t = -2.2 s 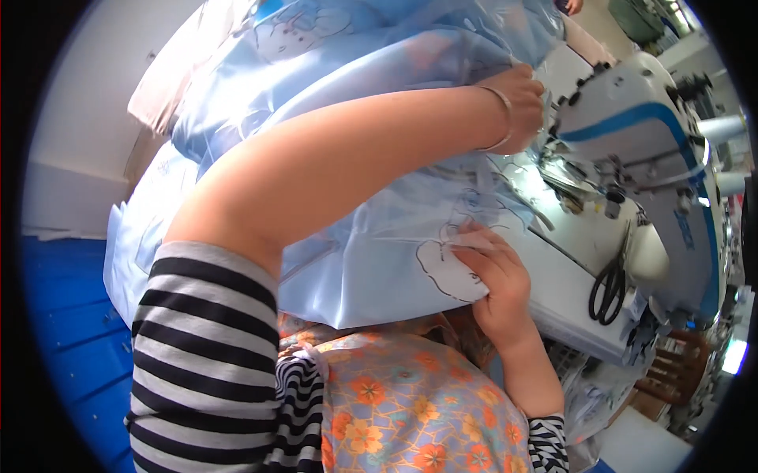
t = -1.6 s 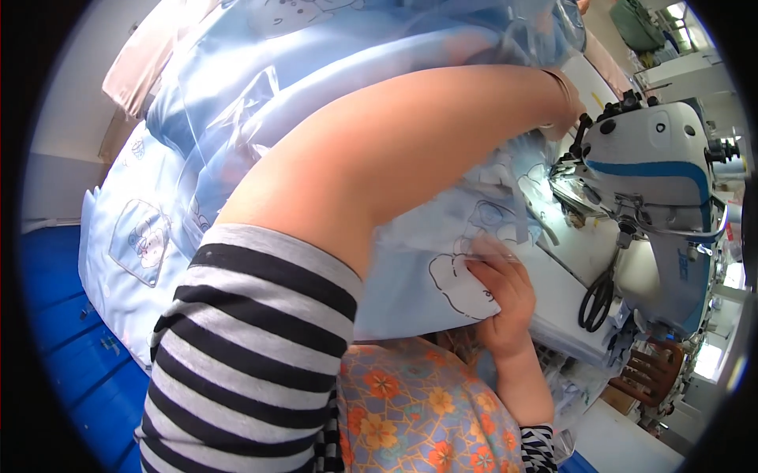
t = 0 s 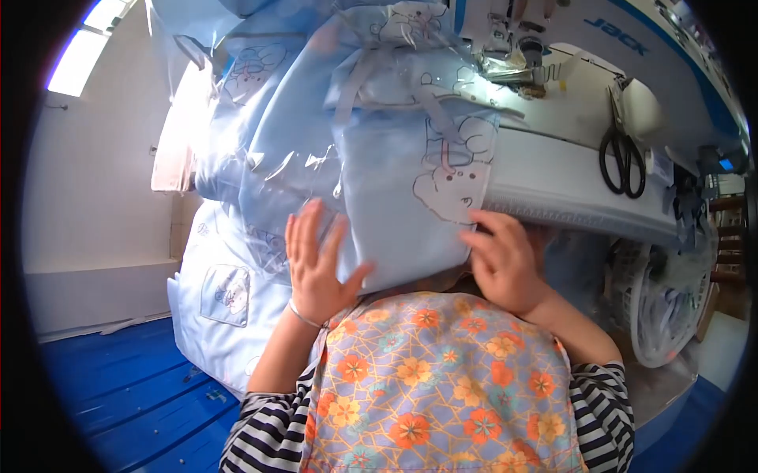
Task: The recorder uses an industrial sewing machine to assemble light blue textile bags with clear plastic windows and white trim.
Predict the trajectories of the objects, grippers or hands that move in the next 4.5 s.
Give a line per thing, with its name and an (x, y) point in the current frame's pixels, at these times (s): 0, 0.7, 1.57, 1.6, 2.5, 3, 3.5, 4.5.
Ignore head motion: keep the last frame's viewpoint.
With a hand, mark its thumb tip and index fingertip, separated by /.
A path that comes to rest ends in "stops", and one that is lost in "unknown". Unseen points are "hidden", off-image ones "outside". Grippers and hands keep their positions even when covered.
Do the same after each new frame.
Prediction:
light blue printed textile bag with clear plastic panel: (338, 142) (317, 145) (343, 148) (343, 149) (342, 123) (337, 112) (340, 125) (355, 127)
left hand: (358, 255)/(337, 213) (305, 182)/(299, 175) (474, 169)/(449, 158) (471, 166)/(447, 157) (473, 146)/(478, 109) (476, 119)/(483, 86) (474, 114)/(483, 86) (488, 168)/(489, 126)
right hand: (477, 256)/(460, 239) (478, 179)/(483, 149) (478, 246)/(471, 239) (483, 246)/(475, 237) (446, 269)/(428, 258) (457, 243)/(447, 226) (503, 173)/(489, 157) (507, 226)/(500, 209)

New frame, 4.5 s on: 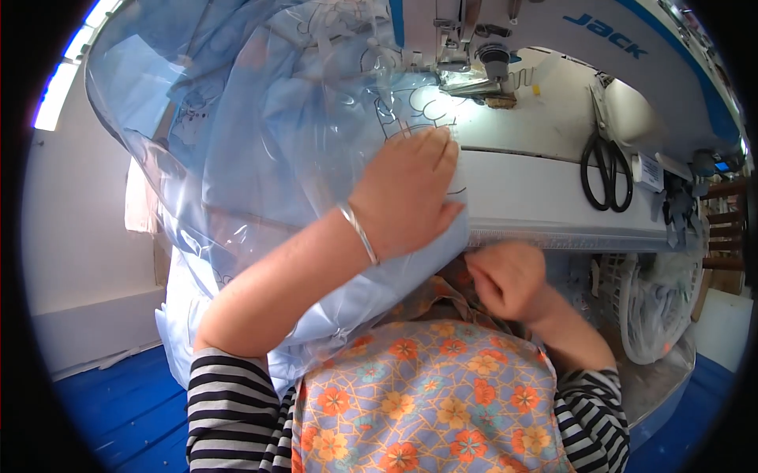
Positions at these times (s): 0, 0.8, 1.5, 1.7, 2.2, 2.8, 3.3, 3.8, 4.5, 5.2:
light blue printed textile bag with clear plastic panel: (302, 166) (294, 175) (297, 200) (284, 212) (285, 202) (293, 204) (293, 177) (299, 162) (297, 161) (327, 134)
left hand: (452, 196)/(451, 148) (410, 207)/(423, 170) (316, 107)/(313, 71) (375, 279)/(388, 226) (353, 238)/(359, 224) (419, 247)/(425, 234) (437, 190)/(440, 170) (435, 179)/(449, 143) (437, 202)/(438, 162) (408, 200)/(420, 165)
right hand: (477, 256)/(467, 240) (414, 281)/(403, 269) (382, 312)/(376, 289) (439, 302)/(437, 273) (434, 256)/(414, 244) (430, 295)/(419, 279) (446, 272)/(425, 254) (456, 262)/(426, 244) (449, 263)/(427, 242) (552, 268)/(549, 255)

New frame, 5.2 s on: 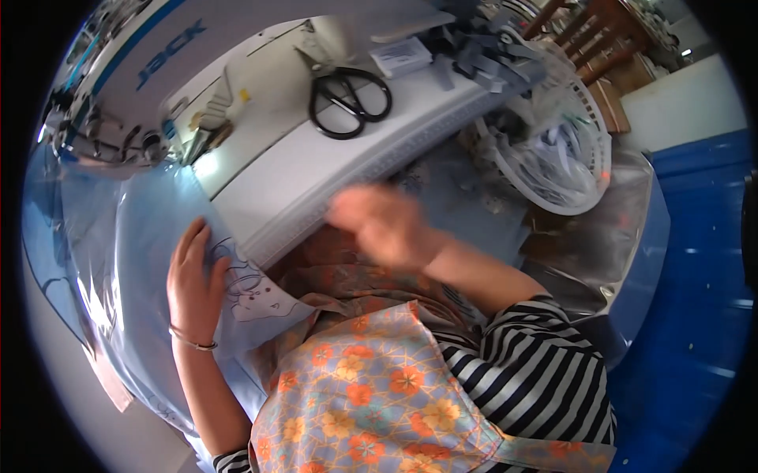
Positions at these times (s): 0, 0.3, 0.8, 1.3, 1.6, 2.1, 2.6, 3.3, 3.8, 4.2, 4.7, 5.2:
light blue printed textile bag with clear plastic panel: (136, 260) (136, 265) (141, 261) (136, 259) (139, 264) (140, 258) (142, 255) (137, 282) (136, 293) (137, 285) (143, 297) (141, 294)
gray fabric strap: hidden hidden hidden (520, 82) (580, 84) (557, 109) (587, 81) (196, 164) (165, 177) (194, 266) (144, 258) (140, 250)
left hand: (215, 259)/(204, 229) (198, 236)/(196, 235) (201, 237)/(202, 236) (202, 234)/(202, 232) (204, 235)/(203, 234) (200, 233)/(202, 232) (200, 233)/(199, 231) (198, 221)/(200, 223) (169, 199)/(177, 200) (185, 201)/(185, 178) (206, 193)/(201, 179) (199, 200)/(198, 176)
right hand: (362, 218)/(348, 211) (531, 137)/(530, 132) (507, 145)/(501, 138) (542, 66)/(538, 53) (574, 83)/(589, 76) (589, 94)/(581, 88) (623, 73)/(609, 57) (209, 293)/(201, 286) (207, 252)/(187, 225) (203, 268)/(189, 244) (287, 247)/(235, 244) (247, 297)/(216, 294)

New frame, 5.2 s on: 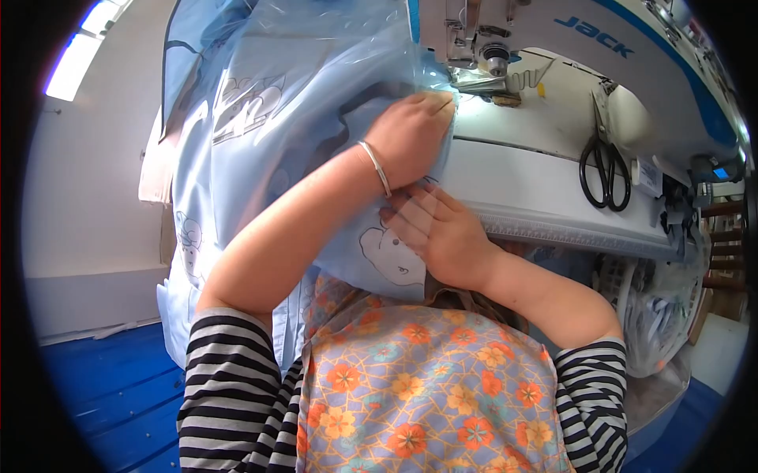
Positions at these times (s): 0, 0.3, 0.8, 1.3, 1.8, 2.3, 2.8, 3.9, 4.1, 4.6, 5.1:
light blue printed textile bag with clear plastic panel: (302, 142) (306, 125) (308, 116) (306, 148) (300, 146) (304, 119) (301, 96) stops
black-handled scissors: (602, 156) (602, 156) (602, 156) (602, 156) (602, 156) (602, 156) (602, 156) (536, 157) (526, 147) (591, 177) (600, 179)
gray fabric strap: (353, 109) (352, 134) (345, 128) (360, 52) stops
left hand: (439, 125)/(452, 105) (446, 132)/(457, 107) (446, 125)/(454, 110) (442, 207)/(451, 177) (432, 230)/(453, 189) (432, 199)/(447, 170) (435, 135)/(451, 117) (445, 171)/(451, 162) (443, 170)/(450, 158) (426, 233)/(421, 224) (424, 155)/(440, 142)
right hand: (413, 238)/(389, 212) (424, 241)/(403, 215) (441, 215)/(424, 188) (453, 232)/(446, 218) (458, 241)/(453, 221) (456, 214)/(447, 198) (454, 177)/(441, 150) (542, 179)/(521, 159) (536, 170)/(513, 152) (588, 200)/(584, 162) (474, 146)/(459, 125)

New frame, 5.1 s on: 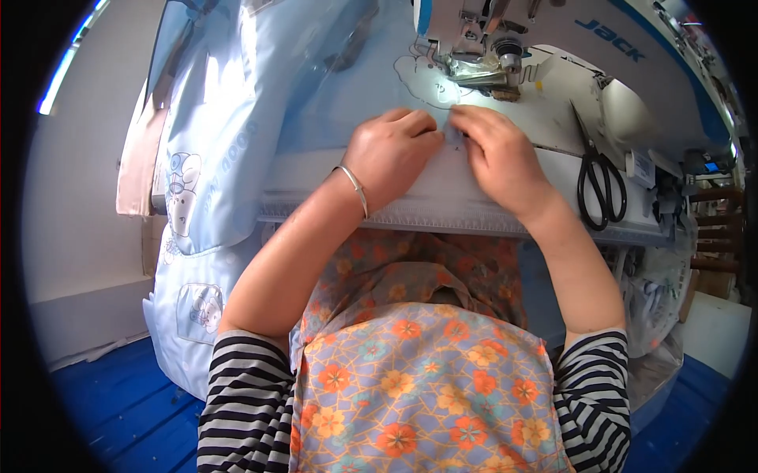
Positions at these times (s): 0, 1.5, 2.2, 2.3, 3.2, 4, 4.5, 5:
light blue printed textile bag with clear plastic panel: (290, 95) (261, 82) (295, 154) (281, 167) (267, 210) (274, 191) (272, 165) (259, 145)
left hand: (422, 152)/(439, 138) (274, 160)/(279, 153) (168, 133)/(174, 127) (128, 197)/(130, 178) (435, 150)/(442, 121) (419, 84)/(417, 70) (417, 143)/(429, 119) (424, 118)/(438, 96)
right hand: (474, 142)/(459, 121) (435, 159)/(409, 121) (437, 295)/(421, 290) (429, 292)/(415, 287) (419, 308)/(408, 300) (433, 281)/(424, 270) (455, 218)/(436, 203) (424, 239)/(413, 223)

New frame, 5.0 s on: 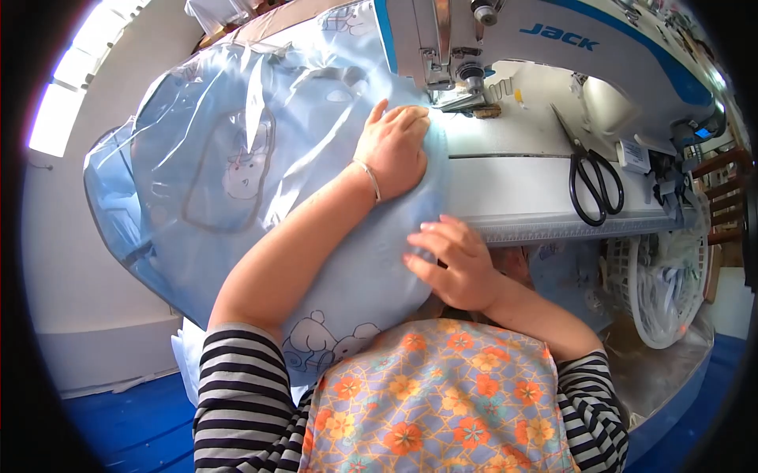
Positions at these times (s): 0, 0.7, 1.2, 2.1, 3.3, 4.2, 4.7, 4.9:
light blue printed textile bag with clear plastic panel: (272, 189) (274, 178) (282, 155) (269, 149) (263, 181) (276, 260) (269, 220) (273, 208)
left hand: (416, 148)/(426, 125) (423, 191)/(433, 164) (288, 251)/(297, 215) (297, 238)/(309, 207) (340, 249)/(344, 225) (238, 238)/(236, 232) (426, 191)/(430, 150) (426, 165)/(424, 140)
right hand: (427, 258)/(415, 245) (451, 255)/(435, 239) (459, 212)/(435, 193) (440, 151)/(429, 129) (437, 162)/(418, 143) (424, 350)/(408, 344) (437, 272)/(422, 268) (439, 258)/(428, 255)

